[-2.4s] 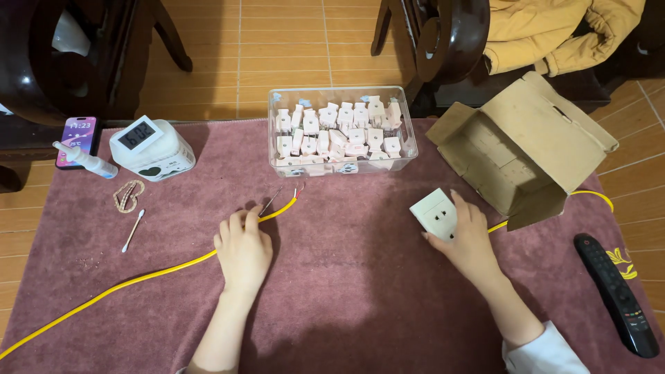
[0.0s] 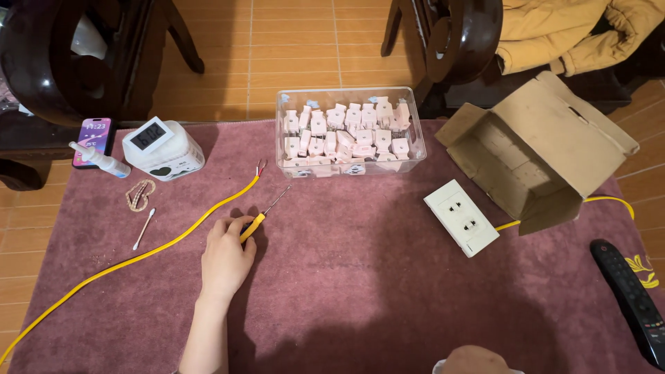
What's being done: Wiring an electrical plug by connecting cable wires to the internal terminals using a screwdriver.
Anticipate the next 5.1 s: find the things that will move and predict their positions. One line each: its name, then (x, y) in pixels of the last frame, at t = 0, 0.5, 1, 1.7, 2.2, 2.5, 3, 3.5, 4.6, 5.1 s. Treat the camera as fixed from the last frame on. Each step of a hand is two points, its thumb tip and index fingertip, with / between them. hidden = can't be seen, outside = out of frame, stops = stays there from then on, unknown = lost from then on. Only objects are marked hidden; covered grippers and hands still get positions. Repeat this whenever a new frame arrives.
yellow-handled screwdriver: (260, 218) (260, 217) (257, 220) (213, 208) (299, 121) (310, 131) (308, 119) (338, 236) (326, 232) (322, 233)
pink plug casing: hidden hidden hidden hidden hidden hidden hidden (352, 224) (371, 210) (376, 210)
left hand: (250, 241)/(250, 223) (249, 244)/(249, 219) (250, 245)/(246, 222) (224, 217)/(217, 204) (292, 146)/(292, 127) (294, 141)/(299, 126) (296, 129)/(295, 116) (348, 245)/(337, 234) (331, 238)/(332, 225) (325, 240)/(324, 230)

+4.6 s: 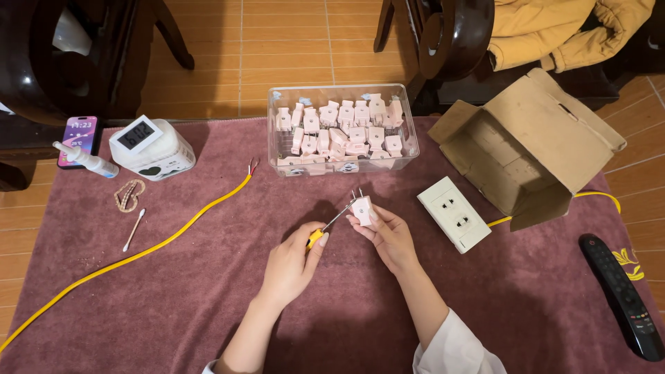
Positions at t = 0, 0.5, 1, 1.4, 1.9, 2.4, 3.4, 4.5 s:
pink plug casing: (363, 210) (368, 210) (369, 212) (369, 213) (372, 219) (368, 220) (367, 224) (370, 226)
left hand: (323, 239)/(324, 226) (317, 242)/(316, 232) (319, 242)/(323, 234) (317, 243)/(323, 237) (319, 246)/(325, 238) (318, 246)/(324, 242) (310, 240)/(319, 236) (313, 237)/(320, 233)
right hand: (372, 213)/(364, 203) (380, 213)/(368, 206) (383, 213)/(374, 211) (382, 215)/(373, 209) (362, 229)/(367, 208) (381, 213)/(367, 201) (366, 226)/(368, 209) (371, 224)/(369, 211)

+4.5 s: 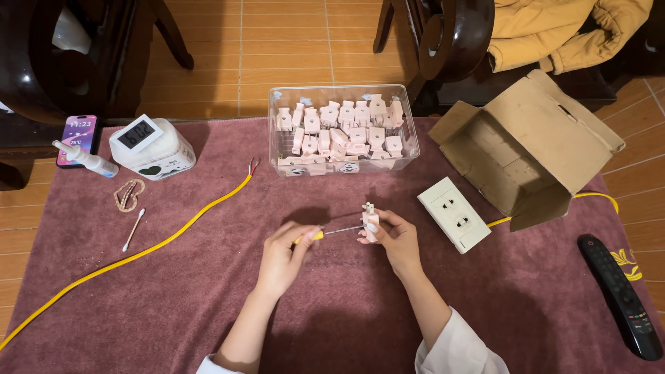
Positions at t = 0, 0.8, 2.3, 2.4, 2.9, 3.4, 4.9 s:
yellow-handled screwdriver: (318, 236) (319, 239) (316, 233) (316, 237) (310, 239) (308, 235) (319, 251)
pink plug casing: (370, 224) (369, 223) (368, 222) (368, 221) (366, 220) (363, 222) (357, 245)
left hand: (314, 235)/(321, 231) (314, 235)/(321, 229) (322, 238)/(318, 214) (316, 234)/(319, 218) (297, 223)/(310, 234) (294, 224)/(309, 232) (327, 250)/(329, 241)
right hand: (371, 223)/(370, 210) (372, 220)/(370, 208) (370, 220)/(368, 207) (370, 221)/(369, 207) (362, 225)/(363, 204) (356, 233)/(372, 209) (345, 245)/(346, 226)

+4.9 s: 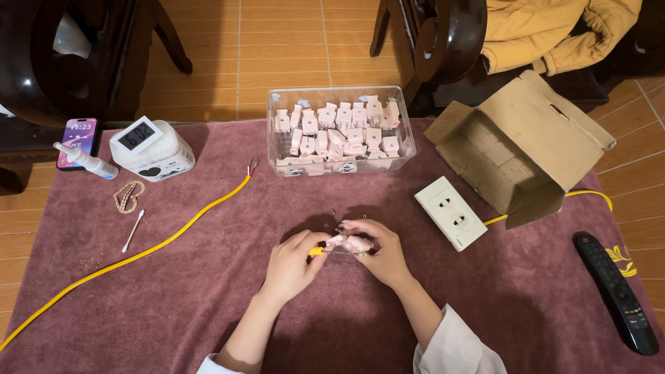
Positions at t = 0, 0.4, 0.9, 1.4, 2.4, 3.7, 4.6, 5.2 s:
pink plug casing: (356, 244) (365, 237) (353, 233) (349, 238) (385, 199) (392, 190) stops
pink plug casing half: (337, 241) (333, 235) (335, 236) (338, 242) (385, 213) stops
metal plug prong: hidden hidden hidden hidden (351, 232) (346, 239) (342, 251) hidden
right hand: (344, 244)/(345, 225) (346, 242)/(349, 221) (350, 238)/(345, 215) (344, 246)/(350, 231) (384, 215)/(391, 204) (348, 245)/(343, 231) (344, 253)/(344, 246) (339, 260)/(336, 256)

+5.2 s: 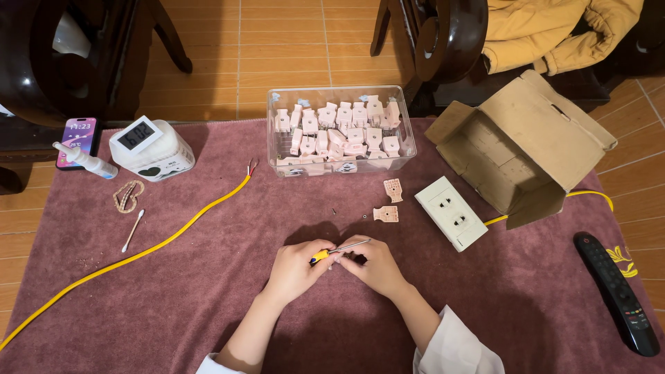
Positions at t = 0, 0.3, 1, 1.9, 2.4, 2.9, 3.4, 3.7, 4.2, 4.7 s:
yellow-handled screwdriver: (323, 253) (324, 252) (320, 248) (314, 239) (321, 237) stops
metal plug prong: hidden hidden (339, 245) (358, 217) (368, 218) stops
left hand: (335, 256)/(334, 249) (333, 255)/(333, 249) (330, 251)/(327, 249) (327, 246)/(323, 232) (324, 242)/(324, 231) (322, 239)/(325, 233) (321, 239)/(325, 234) stops
right hand: (340, 259)/(337, 256) (341, 258)/(337, 255) (341, 251)/(341, 244) (363, 226)/(361, 217) (375, 222)/(375, 217) stops

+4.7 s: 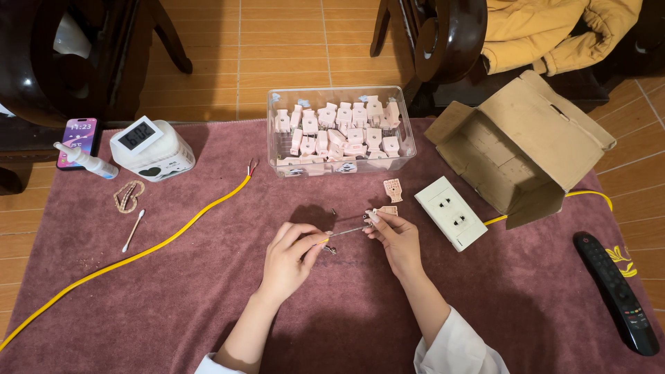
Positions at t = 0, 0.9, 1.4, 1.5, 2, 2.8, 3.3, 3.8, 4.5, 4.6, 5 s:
yellow-handled screwdriver: (324, 237) (323, 237) (324, 237) (325, 237) (320, 236) (317, 236) (319, 240) (315, 258) (310, 248) (312, 251) (316, 252)
metal plug prong: (368, 219) (369, 218) (369, 219) (369, 219) (366, 221) (365, 221) (365, 221) (355, 226) stops
left hand: (322, 240)/(328, 237) (320, 239)/(328, 233) (321, 241)/(330, 234) (321, 242)/(330, 232) (323, 242)/(325, 220) (321, 240)/(327, 232) (320, 238)/(325, 234) (329, 264)/(326, 245) (325, 248)/(321, 244) (326, 251)/(323, 246) (326, 253)/(330, 250)
right hand: (374, 218)/(374, 213) (375, 217)/(374, 212) (376, 217)/(375, 212) (375, 217)/(374, 212) (372, 220)/(371, 215) (371, 220)/(370, 215) (370, 221)/(368, 215) (358, 229)/(358, 225) (341, 253)/(337, 235) (340, 257)/(334, 241) (342, 253)/(339, 245)

